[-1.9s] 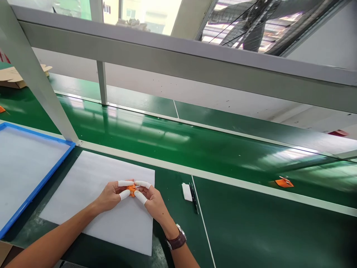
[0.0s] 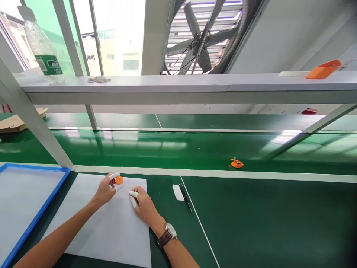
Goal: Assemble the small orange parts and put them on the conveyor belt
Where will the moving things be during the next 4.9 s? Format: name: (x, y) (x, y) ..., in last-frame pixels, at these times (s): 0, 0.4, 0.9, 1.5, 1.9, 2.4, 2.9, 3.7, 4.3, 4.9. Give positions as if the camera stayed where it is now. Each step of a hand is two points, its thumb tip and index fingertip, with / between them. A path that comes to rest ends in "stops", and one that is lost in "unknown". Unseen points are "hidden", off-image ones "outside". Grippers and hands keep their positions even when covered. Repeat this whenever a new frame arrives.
small orange plastic part: (119, 180) (113, 154) (42, 149) stops
small orange plastic part: (237, 164) (237, 164) (237, 164) (237, 164) (237, 164) (237, 164) (237, 164) (237, 164) (237, 164) (153, 166)
left hand: (122, 183)/(120, 176) (115, 153)/(113, 151) (124, 185)/(127, 184) (124, 190)/(129, 187) (123, 190)/(129, 188) (124, 190)/(129, 188) (123, 189)/(128, 189) (120, 189)/(127, 186) (119, 190)/(127, 186) (124, 187)/(128, 186)
right hand: (134, 197)/(128, 195) (134, 197)/(129, 196) (135, 197)/(128, 196) (132, 198)/(127, 195) (132, 198)/(127, 195) (129, 196)/(127, 195) (130, 187)/(130, 193) (132, 191)/(130, 190) (152, 174)/(151, 168) (154, 169)/(155, 160)

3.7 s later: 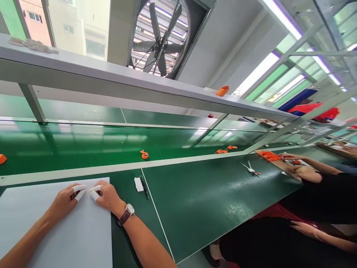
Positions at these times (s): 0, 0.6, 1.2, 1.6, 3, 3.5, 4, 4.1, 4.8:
small orange plastic part: (145, 155) (145, 155) (112, 166) (50, 213) (60, 210) (66, 205) (70, 205) (70, 206) (72, 203)
left hand: (78, 195)/(87, 189) (76, 197)/(86, 189) (82, 192)/(88, 189) (79, 198)/(90, 196) (78, 210)/(84, 199) (79, 214)/(85, 201) (79, 214)/(86, 201) (79, 215)/(86, 201) (79, 209)/(86, 199)
right hand: (93, 193)/(90, 193) (115, 171)/(113, 165) (117, 166)/(119, 156) (84, 202)/(83, 183) (82, 211)/(79, 202) (81, 210)/(80, 202) (80, 212)/(79, 202) (80, 212)/(79, 202) (84, 209)/(81, 195)

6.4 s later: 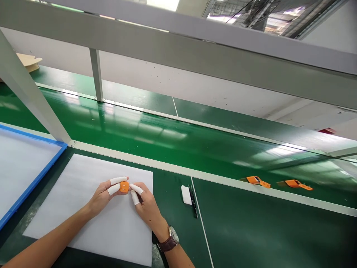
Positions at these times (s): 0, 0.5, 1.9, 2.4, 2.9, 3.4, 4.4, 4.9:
small orange plastic part: (124, 187) (122, 192) (90, 136) stops
left hand: (121, 185)/(128, 178) (127, 193)/(126, 178) (133, 177)/(133, 176) (132, 181)/(127, 185) (133, 178)/(133, 177) (131, 179)/(130, 181) (131, 179)/(130, 181) (130, 170)/(131, 173)
right hand: (135, 192)/(128, 185) (134, 192)/(128, 186) (134, 192)/(127, 189) (132, 187)/(133, 189) (130, 187)/(133, 191) (134, 188)/(127, 185) stops

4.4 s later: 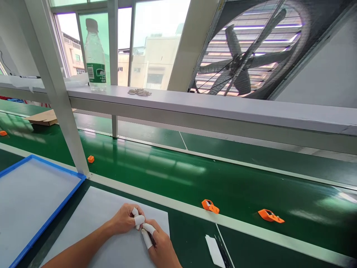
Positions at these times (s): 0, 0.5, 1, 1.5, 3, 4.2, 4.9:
small orange plastic part: (210, 206) (210, 206) (210, 206) (210, 206) (210, 206) (136, 190) (141, 260)
small orange plastic part: (269, 216) (269, 216) (269, 216) (269, 216) (206, 200) (187, 227) (187, 227)
left hand: (144, 219)/(144, 222) (144, 208)/(144, 211) (143, 207)/(143, 200) (142, 207)/(143, 200) (145, 217)/(148, 216) (138, 188)/(139, 175) (136, 233)/(144, 224)
right hand: (148, 232)/(140, 227) (147, 232)/(139, 225) (145, 231)/(140, 227) (145, 231)/(140, 228) (202, 199)/(206, 190) outside/(158, 243) (144, 251)/(141, 229)

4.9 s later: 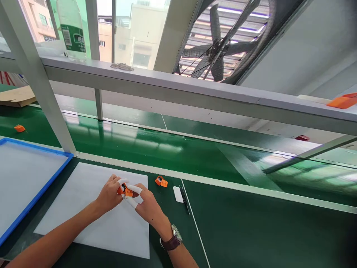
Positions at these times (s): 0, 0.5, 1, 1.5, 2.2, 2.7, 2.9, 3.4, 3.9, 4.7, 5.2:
small orange plastic part: (126, 191) (125, 177) (120, 171) (120, 171) (126, 162) (128, 162) (128, 163) (129, 159) (127, 163) (88, 138) (88, 138)
left hand: (123, 191)/(129, 183) (129, 195)/(131, 194) (126, 188)/(128, 187) (126, 189)/(130, 185) (126, 193)/(131, 186) (126, 194)/(132, 186) (127, 193)/(132, 188) (126, 188)/(130, 185) (124, 184)/(122, 177) (116, 161)/(116, 152) (121, 193)/(128, 191)
right hand: (129, 198)/(127, 185) (132, 194)/(128, 186) (130, 196)/(127, 187) (131, 193)/(128, 185) (130, 191)/(126, 184) (130, 192)/(127, 184) (130, 193)/(129, 181) (131, 189)/(129, 182) (132, 189)/(129, 184) (132, 193)/(127, 188) (149, 182)/(150, 172)

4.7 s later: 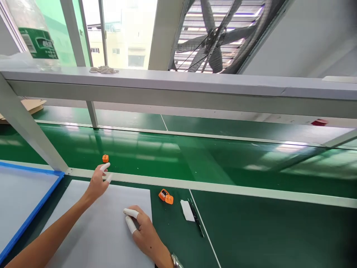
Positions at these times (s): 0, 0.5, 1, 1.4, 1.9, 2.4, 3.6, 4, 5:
small orange plastic part: (166, 197) (162, 199) (158, 202) (123, 223) (120, 218) (120, 216) (121, 214) (122, 214) (124, 216)
left hand: (111, 177)/(110, 166) (118, 217)/(125, 213) (116, 218)/(123, 211) (122, 219)/(129, 207) (119, 222)/(125, 210) (119, 220)/(124, 212) (122, 216)/(123, 207) (122, 216)/(124, 207) (123, 217)/(126, 208)
right hand: (129, 219)/(122, 213) (149, 202)/(150, 188) (153, 201)/(153, 190) (121, 231)/(113, 214) (128, 225)/(121, 216) (129, 221)/(125, 211) (129, 221)/(123, 211) (125, 219)/(125, 207) (130, 215)/(127, 204)

